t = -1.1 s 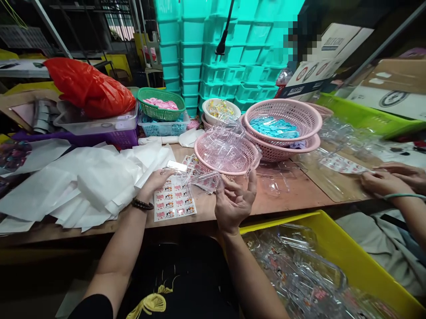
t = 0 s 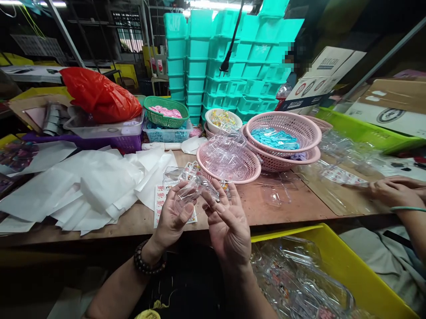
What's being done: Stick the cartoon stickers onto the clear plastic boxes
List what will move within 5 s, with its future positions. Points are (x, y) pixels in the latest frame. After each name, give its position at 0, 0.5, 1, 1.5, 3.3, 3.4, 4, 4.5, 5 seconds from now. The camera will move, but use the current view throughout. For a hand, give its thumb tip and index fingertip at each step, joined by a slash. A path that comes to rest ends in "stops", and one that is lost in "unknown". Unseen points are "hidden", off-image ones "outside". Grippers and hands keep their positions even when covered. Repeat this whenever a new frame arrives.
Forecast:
cartoon sticker sheet: (170, 204) (170, 204) (170, 204) (170, 204) (173, 204) (174, 204) (176, 228) (177, 226) (179, 229)
clear plastic box: (196, 189) (180, 190) (181, 206) (176, 200) hidden hidden hidden hidden hidden
small cartoon sticker: (225, 188) (235, 203) (185, 210) (176, 204) hidden hidden hidden hidden hidden
left hand: (192, 202)/(186, 183) (179, 196)/(177, 180) (170, 192)/(181, 194) (163, 191)/(177, 194) (167, 196)/(157, 182) (165, 203)/(156, 186) (170, 211)/(167, 199) (178, 207)/(179, 206) (176, 202)/(180, 207)
right hand: (217, 203)/(229, 179) (240, 208)/(242, 201) (188, 210)/(190, 209) (177, 205)/(183, 208) unknown

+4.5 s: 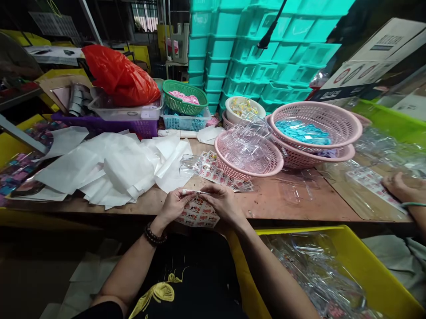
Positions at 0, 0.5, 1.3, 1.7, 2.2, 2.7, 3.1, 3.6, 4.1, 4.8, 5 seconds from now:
cartoon sticker sheet: (198, 211) (199, 215) (196, 204) (196, 204) (196, 204) (196, 204) (196, 204) (196, 204) (195, 203) (204, 211) (209, 210)
clear plastic box: (190, 163) (190, 163) (192, 167) (190, 180) (194, 179) (191, 176) (190, 177) (189, 177) (204, 162) (197, 168) (197, 168)
small cartoon sticker: hidden hidden (206, 156) (204, 169) (200, 180) (196, 179) (195, 179) (195, 180) hidden hidden hidden
left hand: (197, 194)/(196, 194) (195, 189)/(197, 194) (185, 173)/(190, 183) (186, 169)/(190, 170) (181, 174)/(180, 163) unknown
right hand: (198, 193)/(200, 194) (202, 187)/(200, 189) (202, 162)/(203, 147) (202, 183)/(206, 165) (203, 175)/(208, 179) (196, 175)/(203, 179) (195, 175)/(202, 180) (195, 175)/(202, 177) (196, 171)/(204, 156) (207, 198)/(210, 195) (215, 199)/(220, 201)

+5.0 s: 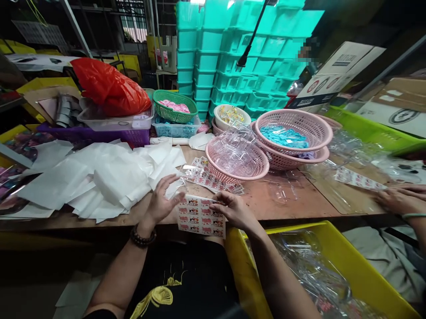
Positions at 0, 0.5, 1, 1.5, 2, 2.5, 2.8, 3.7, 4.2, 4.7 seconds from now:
cartoon sticker sheet: (202, 216) (208, 241) (210, 219) (191, 208) stops
clear plastic box: (192, 173) (192, 173) (192, 173) (192, 173) (176, 177) (180, 188) (179, 189) (178, 189) (179, 188) (162, 189)
left hand: (185, 194)/(182, 179) (195, 220)/(187, 221) (186, 189)/(182, 185) (164, 185)/(165, 175) (174, 187)/(167, 166) (175, 182)/(177, 178) (163, 179)/(176, 179) (164, 180)/(175, 178) (181, 188)/(174, 179) (165, 187)/(159, 181)
right hand: (209, 205)/(214, 205) (216, 216)/(211, 215) (195, 208)/(203, 185) (193, 194)/(201, 172) (181, 186)/(197, 155) (191, 190)/(192, 195) (182, 186)/(187, 193) (180, 186)/(186, 193) (183, 190)/(186, 194) (167, 181)/(171, 174)

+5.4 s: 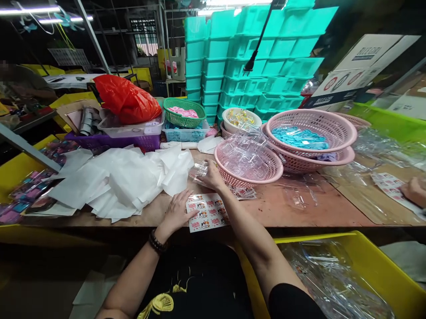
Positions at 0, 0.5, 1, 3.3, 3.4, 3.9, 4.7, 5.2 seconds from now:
cartoon sticker sheet: (207, 212) (208, 212) (216, 213) (202, 206) (202, 206) (202, 206) (202, 206) (201, 203)
left hand: (196, 210)/(193, 193) (195, 203)/(193, 189) (207, 202)/(204, 203) (187, 181)/(199, 183) (187, 182)/(198, 183) (186, 182)/(196, 182) (203, 191)/(195, 182) (201, 201)/(189, 181)

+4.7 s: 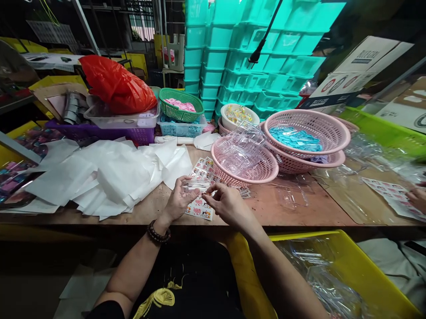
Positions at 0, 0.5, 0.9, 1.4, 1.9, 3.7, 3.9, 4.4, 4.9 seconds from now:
cartoon sticker sheet: (200, 206) (196, 200) (196, 203) (203, 212) (207, 218) (204, 207) stops
clear plastic box: hidden hidden hidden hidden hidden (212, 174) (196, 187) (201, 181) (199, 183)
left hand: (199, 188)/(191, 178) (196, 198)/(184, 176) (194, 192)/(186, 192) (194, 204)/(191, 192) (205, 207)/(198, 209) unknown

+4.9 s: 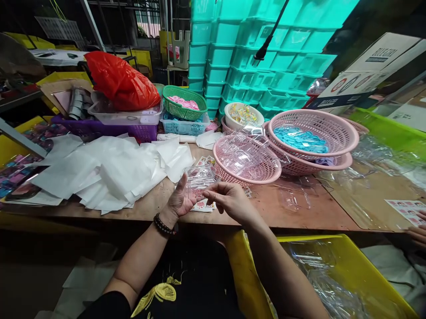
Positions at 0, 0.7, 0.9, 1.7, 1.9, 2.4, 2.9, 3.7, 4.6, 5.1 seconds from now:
cartoon sticker sheet: (202, 205) (202, 205) (202, 205) (202, 205) (190, 199) (222, 203) (208, 216) (210, 177) (197, 168) (197, 168)
clear plastic box: (200, 181) (199, 181) (199, 180) (177, 196) (163, 189) (179, 194) (181, 188) (181, 188) (189, 186) (192, 195)
small cartoon sticker: hidden hidden hidden hidden hidden hidden hidden (234, 206) (208, 204) (195, 203)
left hand: (186, 171)/(198, 171) (186, 171)/(198, 170) (188, 171)/(197, 167) (170, 192)/(171, 183) (158, 186)/(160, 181) (177, 195)/(171, 179) (203, 203)/(203, 198) (198, 164)/(194, 176) (184, 196)/(176, 168) (175, 184)/(180, 173)
right hand: (200, 191)/(204, 196) (199, 190)/(203, 195) (197, 190)/(203, 195) (184, 202)/(189, 186) (196, 196)/(197, 182) (229, 200)/(233, 207) (207, 201)/(207, 200) (239, 206)/(238, 207) (189, 190)/(217, 170) (199, 202)/(203, 206)

